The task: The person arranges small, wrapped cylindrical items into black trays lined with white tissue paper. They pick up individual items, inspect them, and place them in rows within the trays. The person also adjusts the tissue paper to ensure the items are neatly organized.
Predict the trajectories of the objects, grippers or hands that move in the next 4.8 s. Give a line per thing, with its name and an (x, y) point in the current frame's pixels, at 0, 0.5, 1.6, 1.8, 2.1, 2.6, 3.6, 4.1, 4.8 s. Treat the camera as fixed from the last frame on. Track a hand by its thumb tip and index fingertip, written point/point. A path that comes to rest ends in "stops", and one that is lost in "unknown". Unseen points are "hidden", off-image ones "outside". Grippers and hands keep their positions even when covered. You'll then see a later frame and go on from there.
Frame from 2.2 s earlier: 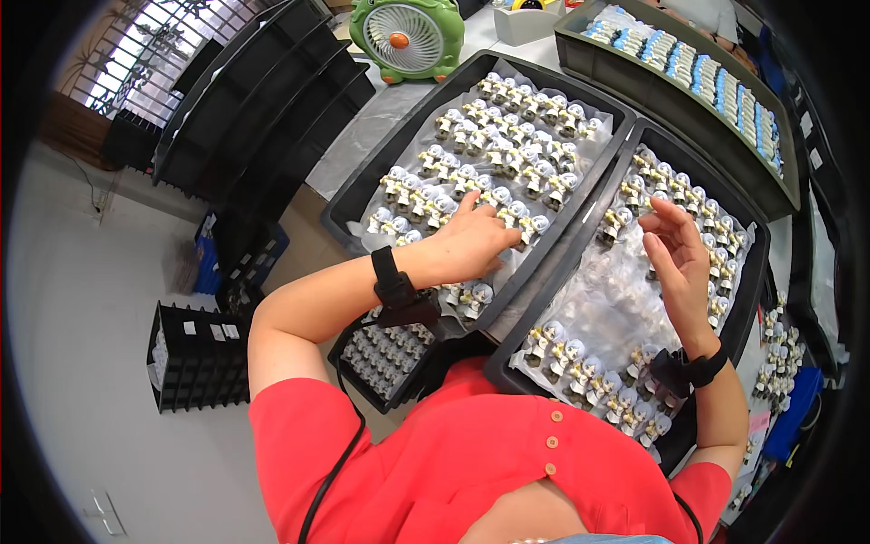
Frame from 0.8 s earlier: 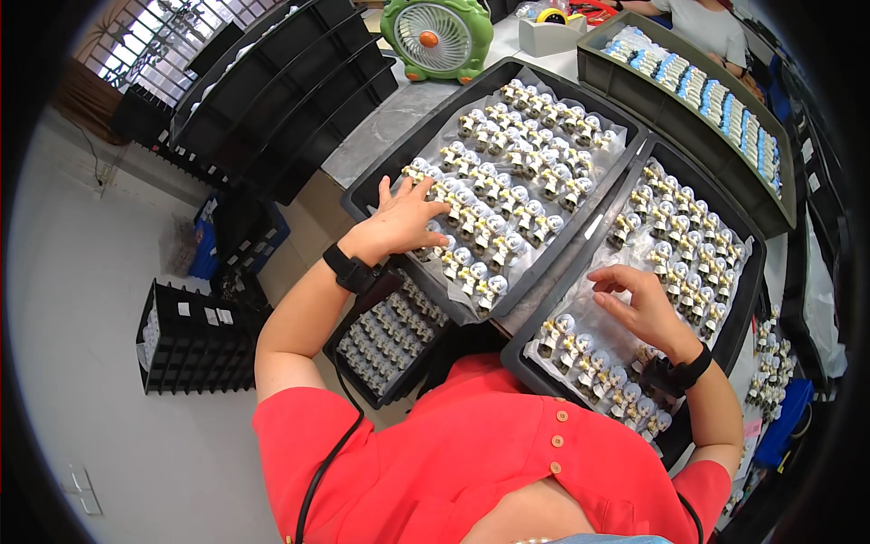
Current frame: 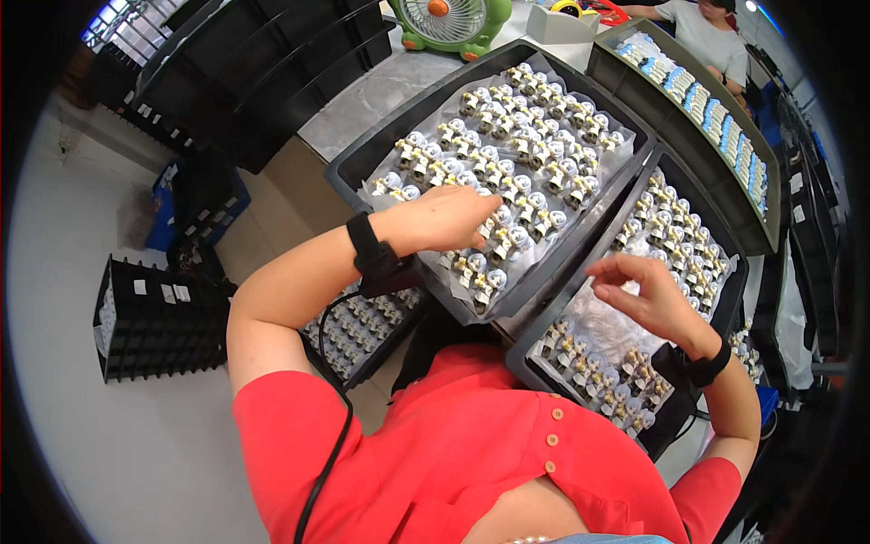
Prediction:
left hand: (480, 243)/(494, 203) (499, 242)/(509, 212) (510, 241)/(528, 217) (488, 233)/(503, 211) (495, 236)/(504, 214) (514, 166)/(500, 138) (514, 168)/(496, 139) (515, 146)/(501, 138) (517, 149)/(515, 123)
right hand: (600, 292)/(591, 271) (593, 288)/(584, 264) (613, 308)/(608, 284) stops

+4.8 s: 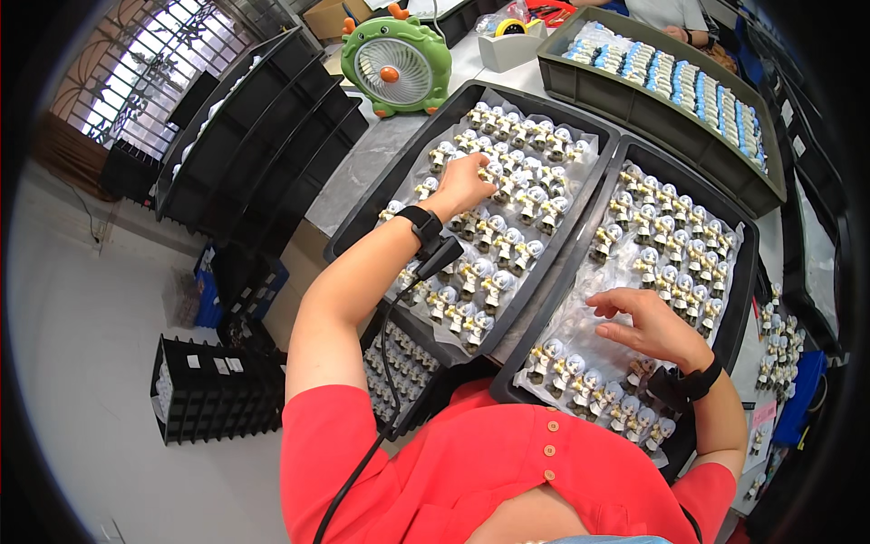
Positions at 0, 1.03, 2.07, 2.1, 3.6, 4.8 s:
white tissue paper sheet: hidden hidden hidden hidden (836, 286) (827, 266)
left hand: (491, 188)/(485, 163) (449, 214)/(448, 194) (439, 274)/(438, 257) (439, 275)/(438, 260) (383, 272)/(379, 260) (409, 272)/(408, 254)

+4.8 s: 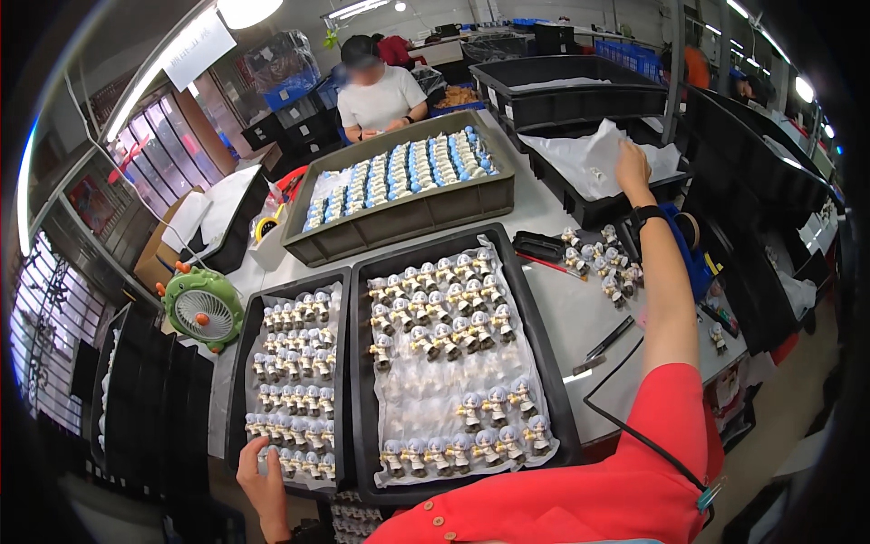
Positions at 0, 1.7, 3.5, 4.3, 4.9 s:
white tissue paper sheet: (595, 159) (313, 427) (363, 348) (224, 387) (307, 393)
left hand: (271, 455)/(264, 444) (365, 467)/(340, 432) (367, 415)/(334, 385) (155, 420)/(140, 402) (241, 474)/(236, 432)
right hand: (622, 155)/(620, 141) (381, 388)/(351, 382) (414, 149)/(403, 139) (322, 127)/(308, 108) (336, 276)/(324, 275)

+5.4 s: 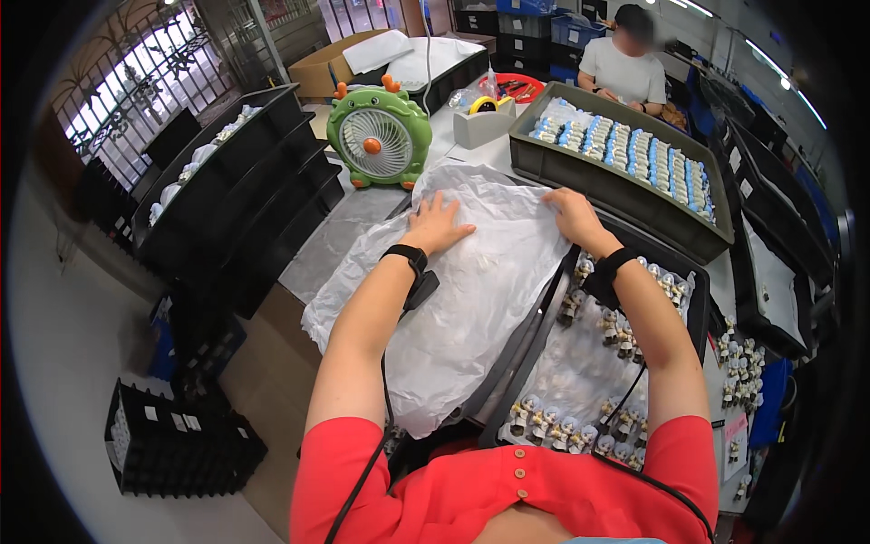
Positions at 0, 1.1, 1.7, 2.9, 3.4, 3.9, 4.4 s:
left hand: (471, 227)/(455, 201) (497, 237)/(472, 194) (494, 232)/(469, 193) (432, 282)/(425, 242) (407, 296)/(396, 269) (418, 319)/(406, 266) (432, 292)/(426, 247)
right hand: (564, 208)/(546, 197) (520, 266)/(523, 212) (518, 267)/(511, 224) (518, 357)/(477, 319) (498, 299)/(496, 298) (455, 365)/(451, 360) (467, 317)/(462, 305)

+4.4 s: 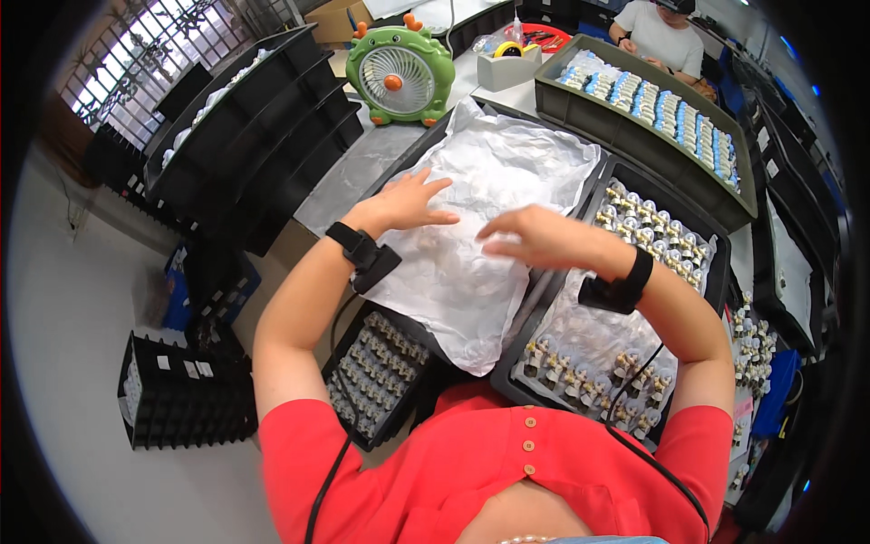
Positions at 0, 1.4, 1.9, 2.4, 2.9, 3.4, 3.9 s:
white tissue paper sheet: (478, 224) (461, 234) (473, 233) (477, 224) (474, 231) (478, 235) (464, 216)
left hand: (453, 226)/(449, 182) (459, 217)/(465, 192) (458, 197)/(453, 163) (506, 163)/(501, 152) (502, 188)/(497, 164) (500, 181)/(483, 157) (614, 279)/(625, 255)
right hand: (488, 250)/(483, 239) (486, 242)/(475, 240) (535, 206)/(536, 177) (563, 193)/(565, 183) (539, 208)/(549, 204) (604, 202)/(604, 188) (583, 266)/(593, 228)

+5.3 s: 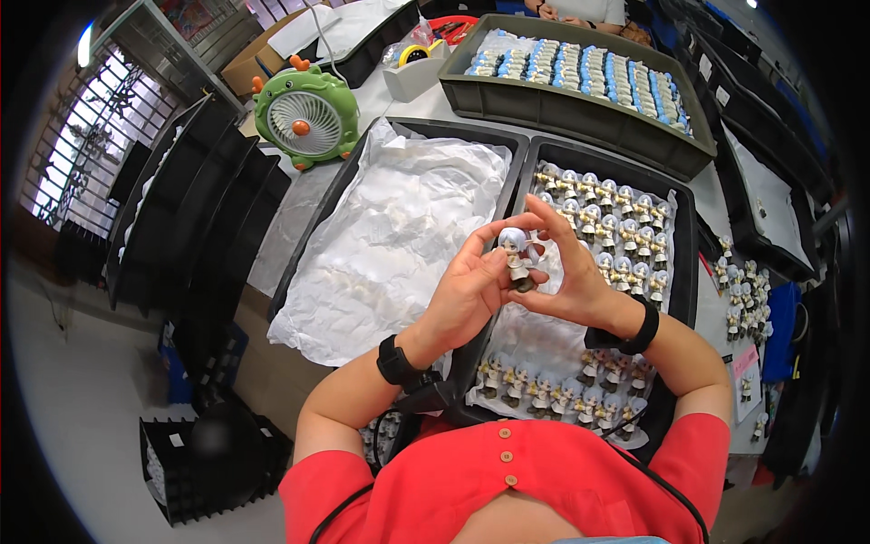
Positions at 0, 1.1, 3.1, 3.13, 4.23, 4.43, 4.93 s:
small white and gold figurine: (517, 258) (519, 259) (390, 157) (384, 154) (373, 178) stops
small white and gold figurine: hidden hidden hidden hidden (573, 256) (575, 248) (533, 256)
left hand: (501, 244)/(518, 220) (510, 269)/(525, 228) (394, 158)/(384, 145) (389, 158)/(379, 145) (469, 202)/(473, 183) (538, 291)/(551, 260) (510, 255)/(504, 222)
right hand: (517, 293)/(528, 197) (514, 292)/(528, 218) (535, 251)/(532, 223) (537, 247)/(535, 219) (574, 277)/(568, 240) (581, 276)/(569, 240) (542, 280)/(529, 199)

